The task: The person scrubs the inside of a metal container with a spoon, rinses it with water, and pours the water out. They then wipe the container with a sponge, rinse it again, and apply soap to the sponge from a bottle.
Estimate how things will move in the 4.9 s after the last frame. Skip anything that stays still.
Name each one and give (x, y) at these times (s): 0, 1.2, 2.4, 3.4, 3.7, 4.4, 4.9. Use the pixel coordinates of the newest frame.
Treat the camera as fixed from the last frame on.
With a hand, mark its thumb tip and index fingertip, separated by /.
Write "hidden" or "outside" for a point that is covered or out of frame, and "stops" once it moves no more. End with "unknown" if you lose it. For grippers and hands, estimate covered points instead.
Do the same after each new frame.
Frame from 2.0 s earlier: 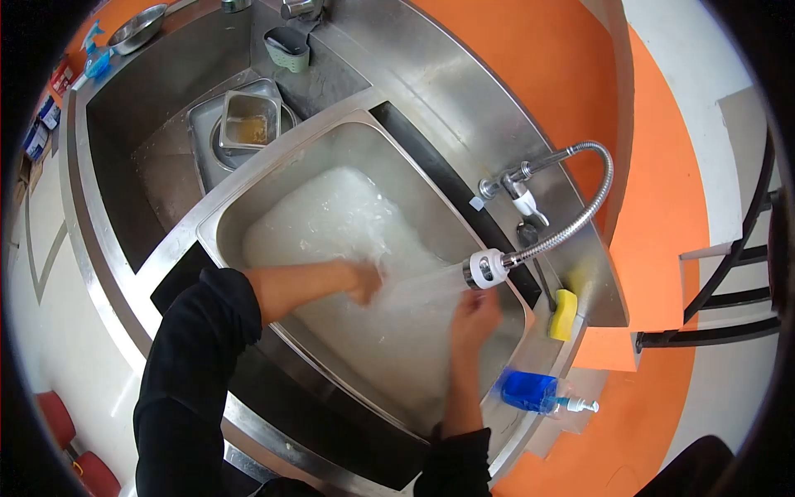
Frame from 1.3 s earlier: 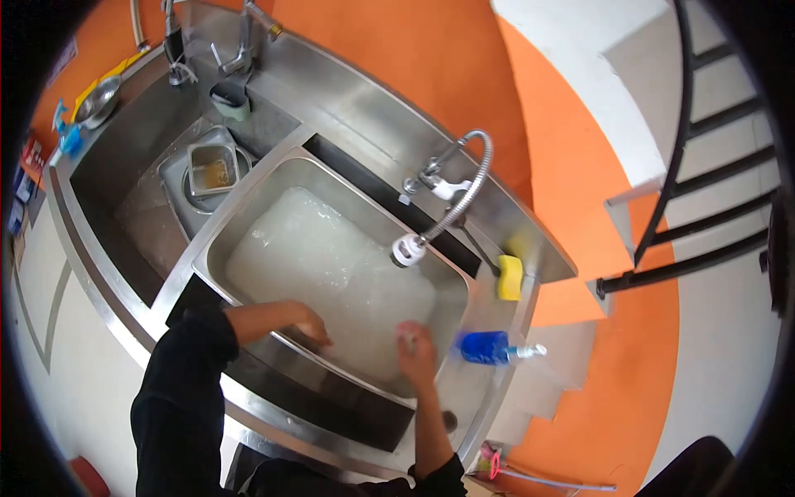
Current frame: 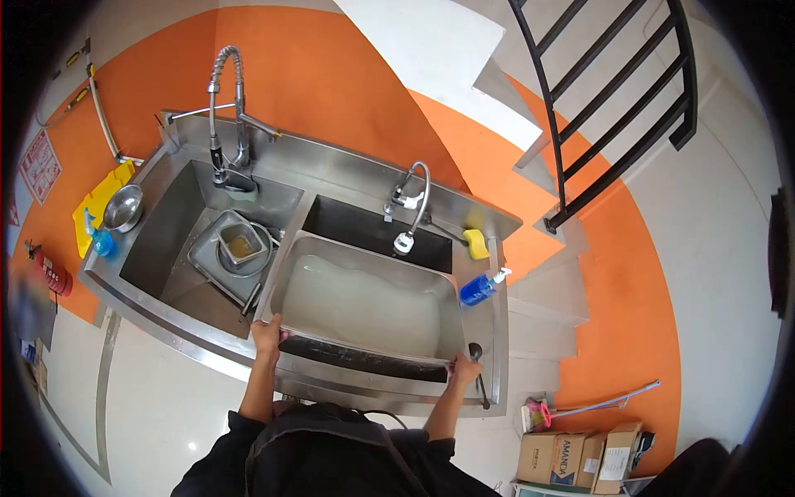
large rectangular steel pan: (366, 302) (391, 317) (456, 251) (384, 278) (371, 301) (366, 302) (367, 292)
left hand: (278, 315)/(277, 319) (282, 307)/(274, 304) (375, 365)/(374, 355) (260, 294)/(258, 302) (259, 300)/(251, 308) (277, 296)/(269, 300) (275, 306)/(267, 305)
right hand: (463, 351)/(463, 356) (506, 330)/(503, 330) (425, 130)/(437, 128) (534, 292)/(537, 298) (486, 347)/(494, 355) (454, 335)/(460, 340) (472, 247)/(488, 234)

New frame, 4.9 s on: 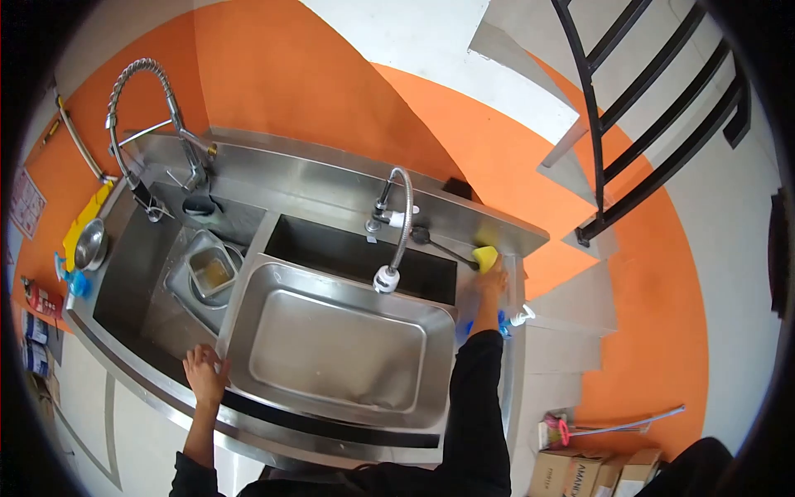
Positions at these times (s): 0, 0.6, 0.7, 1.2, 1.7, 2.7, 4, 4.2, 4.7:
large rectangular steel pan: (338, 344) (328, 342) (330, 345) (330, 348) (321, 342) (321, 345) (344, 348) (343, 344) (349, 348)
yellow and green sponge: (486, 258) (426, 329) (404, 348) (375, 379) (387, 349) (310, 387) (221, 375) (220, 373) (218, 359)
left hand: (226, 364)/(217, 365) (227, 359)/(213, 343) (226, 359)/(210, 341) (230, 365)/(212, 343) (226, 362)/(210, 344) (227, 362)/(211, 344) (221, 367)/(216, 356) (223, 366)/(211, 361) (219, 351)/(204, 338)
right hand: (484, 271)/(504, 254) (443, 337)/(434, 312) (429, 347)/(411, 328) (384, 356)/(373, 359) (381, 337)/(390, 336) (314, 382)/(312, 377) (438, 407)/(455, 405) (440, 403)/(458, 399) (455, 406)/(454, 403)

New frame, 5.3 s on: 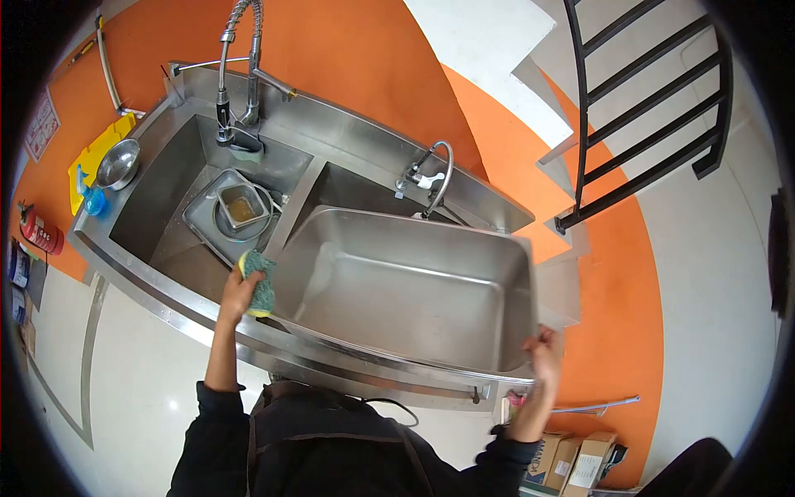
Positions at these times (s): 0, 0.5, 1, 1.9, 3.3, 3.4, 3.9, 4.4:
large rectangular steel pan: (404, 293) (496, 253) (467, 219) (403, 274) (354, 293) stops
yellow and green sponge: (257, 282) (368, 323) (421, 340) (266, 284) (268, 289) (261, 292) (224, 319) (216, 328)
left hand: (260, 274)/(257, 265) (371, 317)/(375, 315) (424, 335)/(426, 330) (263, 275)/(264, 260) (269, 282)/(265, 270) (262, 285)/(256, 272) (221, 312)/(214, 301) (213, 321)/(206, 311)
right hand: (526, 342)/(521, 334) (611, 323)/(622, 324) (518, 347)/(520, 333) (505, 346)/(508, 342) (382, 308)/(381, 300) (381, 305)/(382, 300) (379, 306)/(380, 304) (442, 250)/(440, 240)

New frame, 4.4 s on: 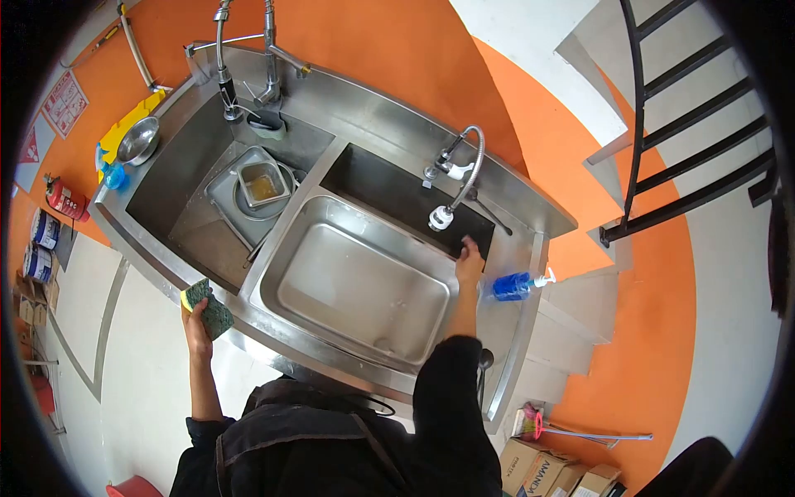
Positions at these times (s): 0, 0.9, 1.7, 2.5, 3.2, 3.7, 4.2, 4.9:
yellow and green sponge: (207, 309) (330, 301) (399, 193) (419, 231) (425, 228) (425, 220) (426, 222) (426, 234)
left hand: (203, 303)/(201, 291) (305, 269)/(342, 264) (389, 172)/(404, 181) (430, 210)/(435, 219) (432, 216)/(428, 227) (412, 207)/(420, 217) (415, 198)/(425, 209) (432, 215)/(435, 221)
right hand: (467, 250)/(466, 238) (471, 261)/(472, 260) (443, 217)/(453, 194) (462, 218)/(473, 206) (430, 211)/(427, 215) (441, 207)/(431, 208) (435, 207)/(427, 209) (467, 172)/(458, 176)

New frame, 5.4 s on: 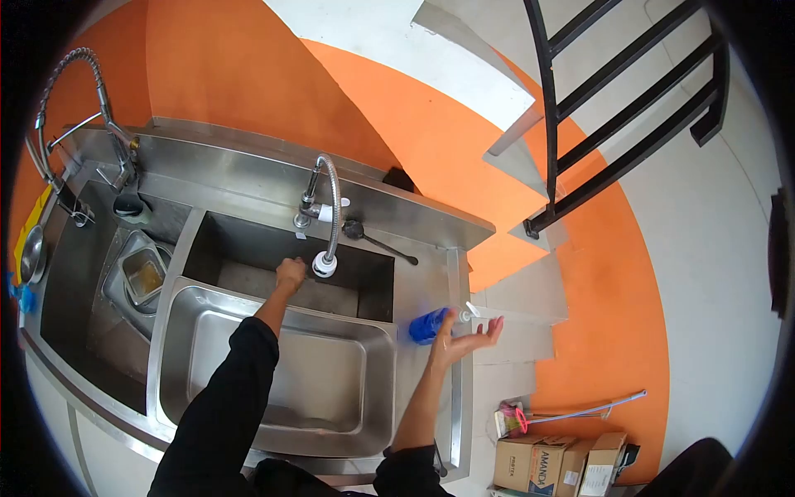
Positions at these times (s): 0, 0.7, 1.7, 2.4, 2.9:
yellow and green sponge: (310, 301) (284, 333) (250, 403) (256, 413) (277, 405)
blue soap pump bottle: (434, 326) (374, 358) (329, 389) (333, 397) (349, 413)
left hand: (302, 260)/(298, 267) (263, 306)/(284, 292) (226, 380)/(254, 357) (232, 391)/(255, 364) (254, 385)/(288, 378)
right hand: (453, 309)/(498, 316) (351, 370)/(377, 337) (306, 418)/(299, 384) (311, 426)/(305, 390) (322, 424)/(344, 389)

